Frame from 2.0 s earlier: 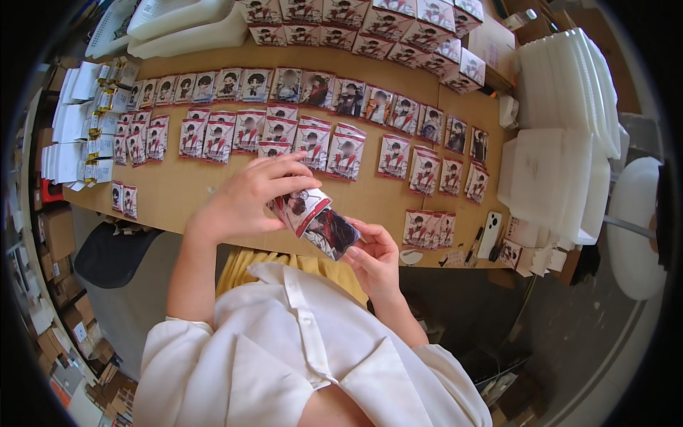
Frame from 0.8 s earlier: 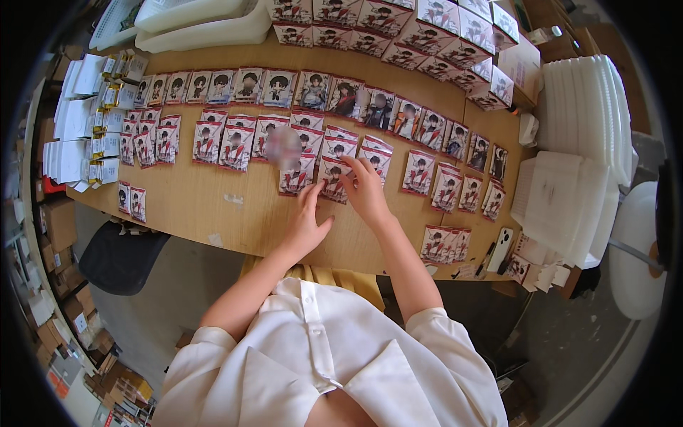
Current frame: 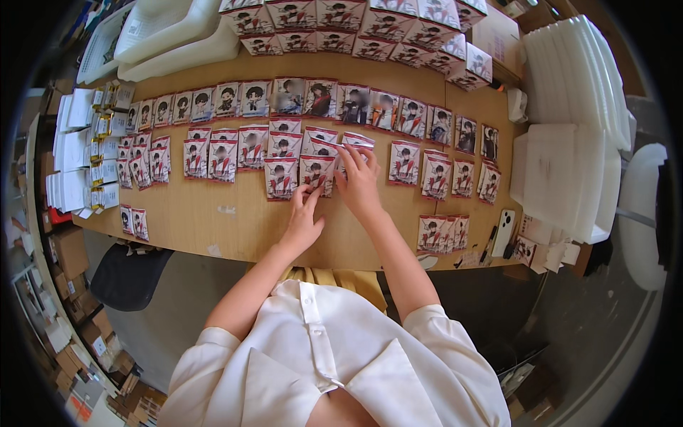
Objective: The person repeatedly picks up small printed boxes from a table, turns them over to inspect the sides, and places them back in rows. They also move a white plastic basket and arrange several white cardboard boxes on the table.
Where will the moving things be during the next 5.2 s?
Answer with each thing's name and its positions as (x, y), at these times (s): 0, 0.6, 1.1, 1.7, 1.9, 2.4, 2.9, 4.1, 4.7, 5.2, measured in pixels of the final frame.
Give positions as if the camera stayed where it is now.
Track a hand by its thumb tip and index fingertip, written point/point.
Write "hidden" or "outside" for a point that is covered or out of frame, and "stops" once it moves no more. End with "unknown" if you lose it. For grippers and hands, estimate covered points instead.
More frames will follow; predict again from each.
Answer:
red and white card packet: (429, 234) (429, 234) (438, 231) (372, 247) (369, 251) (353, 240) (355, 254) (192, 233) (162, 215) (152, 206)
left hand: (322, 218)/(321, 188) (317, 217)/(318, 192) (351, 231)/(351, 211) (373, 252)/(375, 222) (369, 251)/(376, 224) (349, 248)/(362, 211) (343, 247)/(370, 225) (210, 245)/(213, 215) (184, 229)/(181, 198) (176, 222)/(174, 190)
right hand: (338, 172)/(340, 148) (382, 195)/(394, 176) (411, 238)/(426, 227) (387, 260)/(388, 250) (378, 254)/(381, 247) (390, 255)/(391, 254) (398, 276)/(404, 243) (254, 263)/(252, 234) (201, 235)/(201, 210) (188, 225)/(190, 201)

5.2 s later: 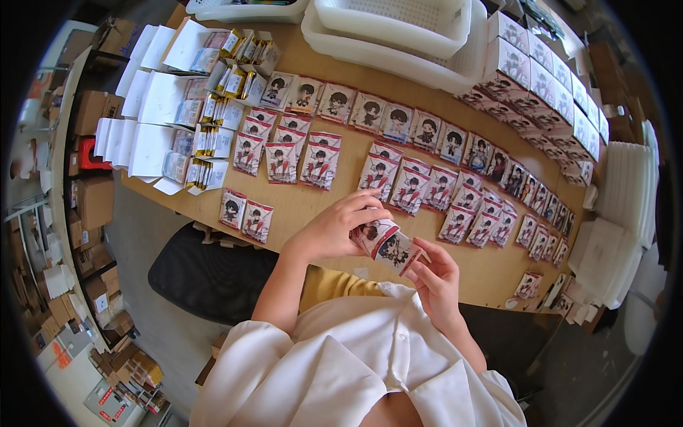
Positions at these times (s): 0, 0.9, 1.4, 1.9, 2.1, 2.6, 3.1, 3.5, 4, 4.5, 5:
red and white card packet: (374, 235) (380, 245) (375, 235) (319, 191) (315, 176) (311, 175) (302, 172) (319, 182) stops
red and white card packet: (524, 285) (524, 285) (524, 285) (524, 285) (524, 285) (524, 285) (524, 285) (521, 279) (526, 296) (526, 313) (518, 304)
left hand: (369, 249)/(389, 219) (375, 262)/(385, 219) (371, 252)/(376, 208) (332, 200)/(304, 173) (325, 185)/(300, 162) (328, 181)/(296, 162) (318, 171)/(283, 159) (419, 205)/(406, 188) (522, 310)/(524, 275) (508, 302)/(524, 285) (497, 297)/(521, 282)
right hand: (416, 264)/(416, 239) (395, 245)/(389, 232) (388, 233)/(384, 224) (388, 231)/(387, 220) (397, 238)/(395, 230) (432, 253)/(431, 246) (487, 281)/(493, 276) (511, 287)/(525, 290) (509, 305)/(517, 300) (523, 311)/(531, 310) (511, 300)/(515, 299)

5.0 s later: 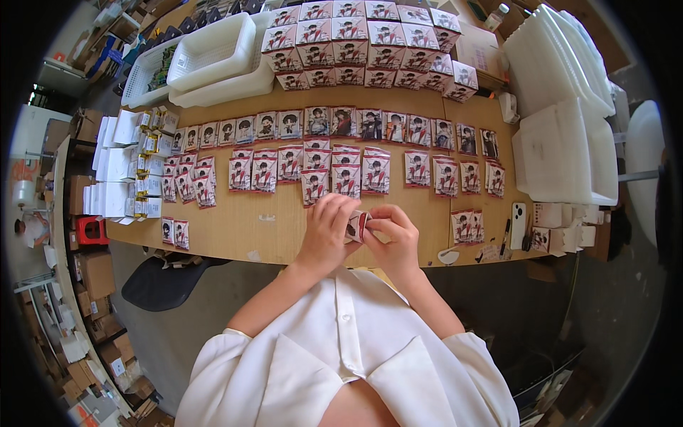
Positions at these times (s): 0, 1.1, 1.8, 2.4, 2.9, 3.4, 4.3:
red and white card packet: (355, 225) (338, 218) (382, 211) (419, 191) (402, 171) (395, 172) (395, 173)
left hand: (360, 235)/(358, 202) (334, 233)/(351, 202) (390, 238)/(371, 197) (382, 212)/(386, 197) (381, 187)/(384, 171) (377, 192)/(380, 170) (346, 218)/(351, 185)
right hand: (365, 229)/(367, 225) (385, 244)/(380, 225) (392, 225)/(389, 210) (417, 200)/(431, 180) (402, 181)/(414, 156) (397, 181)/(408, 156) (402, 184)/(405, 164)

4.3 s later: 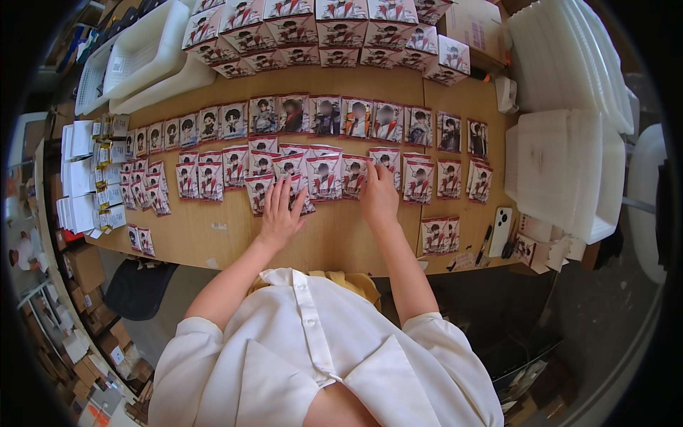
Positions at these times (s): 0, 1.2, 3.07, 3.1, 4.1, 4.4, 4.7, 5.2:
red and white card packet: (433, 236) (433, 236) (361, 272) (363, 272) (345, 263) stops
left hand: (303, 221)/(304, 189) (293, 218)/(302, 187) (367, 274)/(368, 250) (366, 273)/(368, 249) (344, 268)/(353, 238) stops
right hand: (366, 184)/(370, 161) (381, 193)/(370, 160) (373, 280)/(375, 273) (373, 279)/(375, 272) (395, 279)/(394, 280) stops

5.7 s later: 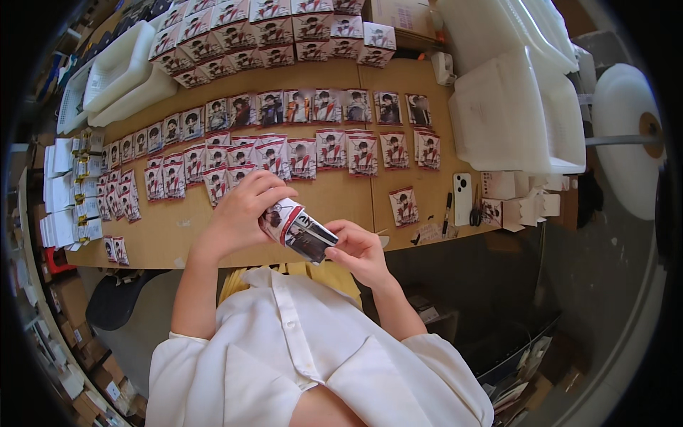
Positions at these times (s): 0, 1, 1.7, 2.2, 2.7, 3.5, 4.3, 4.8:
red and white card packet: (281, 220) (423, 184) (429, 160) stops
red and white card packet: (403, 206) (403, 206) (403, 206) (403, 206) (352, 210) (327, 218) (316, 202) (319, 209)
left hand: (276, 229)/(290, 197) (363, 239)/(354, 195) (344, 225)/(340, 196) (342, 225)/(339, 196) (365, 235)/(347, 196) (324, 227)/(326, 196) (309, 212)/(324, 174) (312, 221)/(329, 185)
right hand: (326, 253)/(331, 252) (427, 186)/(442, 175) (414, 159)/(443, 152) (398, 210)/(418, 195) (347, 230)/(351, 211) (333, 227)/(334, 220) (366, 232)/(365, 229) (357, 238)/(355, 232)

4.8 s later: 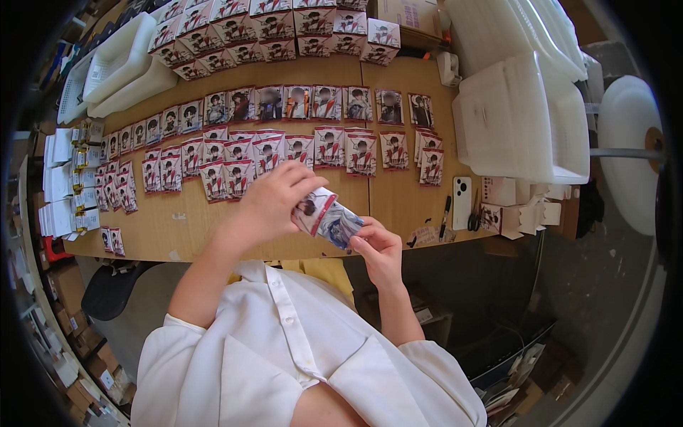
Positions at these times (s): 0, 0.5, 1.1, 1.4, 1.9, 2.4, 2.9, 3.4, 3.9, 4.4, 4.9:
red and white card packet: (313, 210) (345, 217) (362, 168) (360, 161) (360, 168) (362, 177) (362, 177) (362, 177) (362, 177) hidden hidden
small white cutter: (370, 242) (370, 242) (370, 242) (370, 242) (370, 242) (370, 242) (369, 236) (425, 225) hidden hidden hidden
left hand: (306, 221)/(324, 185) (342, 239)/(330, 214) (314, 218)/(309, 207) (309, 217)/(306, 207) (308, 217)/(305, 206) (297, 206)/(296, 196) (305, 194)/(305, 184) (283, 187)/(284, 178) (231, 177)/(234, 171) (160, 196)/(162, 195) (177, 209)/(178, 205)
right hand: (351, 240)/(349, 234) (344, 219)/(364, 196) (345, 169)/(385, 156) (344, 164)/(381, 151) (341, 170)/(380, 156) (364, 218)/(391, 211) (351, 238)/(375, 233) (409, 225)/(429, 221) (415, 209)/(427, 205) (329, 145)/(337, 126) (228, 37)/(223, 2)

